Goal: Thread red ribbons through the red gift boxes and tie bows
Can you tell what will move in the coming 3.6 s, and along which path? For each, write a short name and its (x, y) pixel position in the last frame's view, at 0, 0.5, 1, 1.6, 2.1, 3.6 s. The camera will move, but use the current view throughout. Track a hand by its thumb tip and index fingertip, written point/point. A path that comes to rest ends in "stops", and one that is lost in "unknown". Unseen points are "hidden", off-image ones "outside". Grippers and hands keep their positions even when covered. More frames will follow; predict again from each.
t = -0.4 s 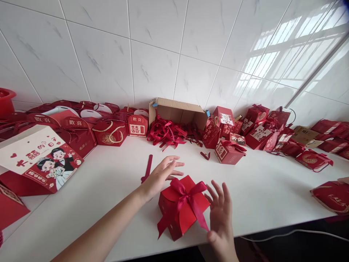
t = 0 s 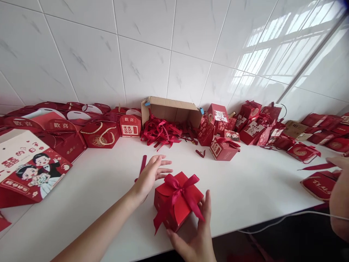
red hexagonal gift box: (178, 203) (211, 158) (240, 157) (245, 159) stops
red satin ribbon bow: (181, 190) (214, 149) (244, 148) (248, 151) stops
small dark red strip: (200, 154) (200, 154) (200, 154) (202, 149) (183, 148) (175, 154)
left hand: (161, 154)/(166, 157) (166, 157)/(167, 161) (171, 161)/(171, 165) (175, 169)/(170, 170) (170, 172)/(166, 172) (141, 167)/(142, 171)
right hand: (172, 227)/(207, 193) (212, 167)/(225, 148) (237, 164)/(260, 156) (198, 153)/(201, 148) (186, 152)/(182, 153) (178, 157)/(175, 157)

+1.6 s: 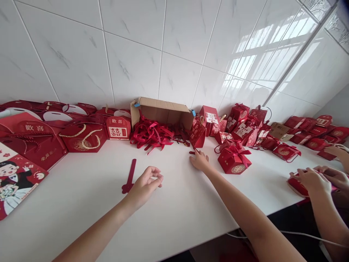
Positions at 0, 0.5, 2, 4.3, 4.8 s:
red flower-ended strip: (131, 175) (131, 175) (135, 167) (136, 162) (136, 162)
small dark red strip: (192, 153) (174, 152) (165, 159) (170, 162) (170, 162)
left hand: (164, 175)/(160, 175) (159, 178)/(156, 177) (129, 173)/(130, 177) unknown
right hand: (190, 156)/(192, 151) (177, 155)/(174, 156) (169, 161)/(165, 161) (175, 154)/(173, 160) (181, 155)/(179, 152)

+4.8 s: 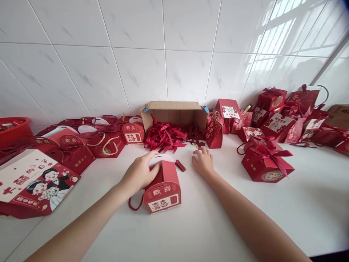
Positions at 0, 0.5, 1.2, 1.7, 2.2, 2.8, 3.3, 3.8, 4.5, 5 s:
red gift box with cord handle: (162, 187) (163, 181) (163, 181) (163, 181) (166, 179) (159, 168) (156, 169) (153, 171) (143, 167) (151, 169)
long red satin ribbon: hidden (154, 141) (164, 128) (185, 151) (184, 156) (181, 162) (184, 175) (184, 177) (161, 166) (158, 149)
left hand: (161, 162)/(161, 158) (154, 141)/(152, 139) (158, 133)/(160, 143) unknown
right hand: (195, 157)/(192, 154) (192, 157)/(189, 156) (173, 115)/(158, 122) (192, 114)/(188, 117) (200, 108)/(198, 117) (189, 118)/(188, 138) (164, 157)/(173, 174) (161, 156)/(165, 171) (158, 148)/(160, 147) (228, 121)/(213, 124)

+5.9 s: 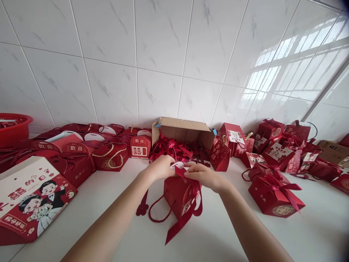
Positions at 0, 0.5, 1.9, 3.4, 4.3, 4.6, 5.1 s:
red gift box with cord handle: (181, 194) (180, 194) (175, 189) (175, 189) (177, 213) (176, 213) (174, 215)
long red satin ribbon: (195, 195) (195, 194) (178, 172) (176, 170) (179, 196) (178, 197) (175, 200)
left hand: (181, 174)/(172, 173) (182, 175)/(176, 173) (159, 175)/(158, 175) (119, 135)/(111, 132) (152, 130)/(136, 124) (159, 134)/(147, 132) (156, 134)/(150, 128)
right hand: (182, 174)/(186, 186) (181, 171)/(183, 182) (197, 175)/(192, 175) (223, 144)/(218, 142) (223, 150)/(223, 151) (223, 153)/(224, 154) (218, 149)/(218, 156)

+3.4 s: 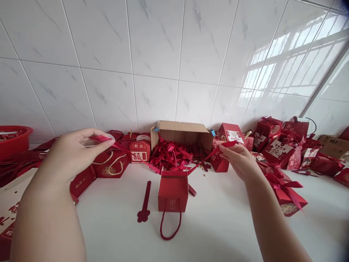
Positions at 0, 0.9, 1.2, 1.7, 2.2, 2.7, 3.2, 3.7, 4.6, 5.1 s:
red gift box with cord handle: (173, 191) (177, 218) (176, 218) stops
long red satin ribbon: (174, 175) (177, 202) (176, 204) (172, 207) (172, 207) (173, 209) (175, 206) (172, 177) (172, 175) (174, 184)
left hand: (117, 143)/(110, 140) (146, 138)/(131, 133) (154, 142)/(141, 141) (151, 141)/(144, 136) (151, 140)/(149, 135) (155, 137)/(151, 134) (152, 136)/(148, 135) (184, 166)/(164, 158) (171, 166)/(174, 158) (135, 180)/(137, 165)
right hand: (220, 146)/(216, 144) (220, 153)/(220, 153) (219, 155)/(220, 157) (214, 152)/(215, 159) (212, 148)/(219, 162) (215, 144)/(213, 153) (213, 140)/(212, 149) (181, 167)/(178, 170) (179, 171)/(170, 174) (210, 174)/(208, 182)

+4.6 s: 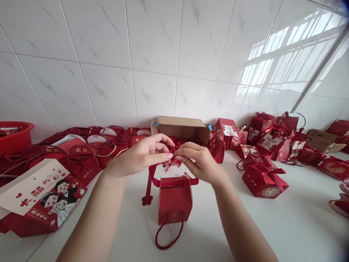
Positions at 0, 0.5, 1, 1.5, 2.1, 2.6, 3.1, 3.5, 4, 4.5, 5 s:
red gift box with cord handle: (175, 199) (175, 199) (171, 202) (174, 208) (178, 205) (179, 208) (182, 207) (183, 211) (186, 223) (186, 223) (186, 220)
long red satin ribbon: (173, 162) (175, 170) (171, 190) (172, 194) (176, 194) (178, 195) (180, 195) (180, 197) (184, 204) (187, 208) (176, 199)
left hand: (173, 154)/(175, 148) (142, 167)/(143, 155) (122, 207)/(130, 200) (169, 195)/(164, 183) (172, 195)/(160, 188) (167, 197)/(162, 197) (163, 194)/(148, 204) (149, 191)/(142, 206) (150, 150)/(167, 151) (165, 157)/(176, 144) (176, 205)/(165, 205)
right hand: (179, 158)/(172, 161) (205, 161)/(204, 169) (229, 194)/(232, 204) (186, 208)/(179, 178) (188, 187)/(186, 181) (191, 199)/(199, 202) (195, 196)/(200, 192) (210, 191)/(217, 200) (225, 154)/(201, 161) (227, 145)/(200, 148) (179, 218)/(172, 183)

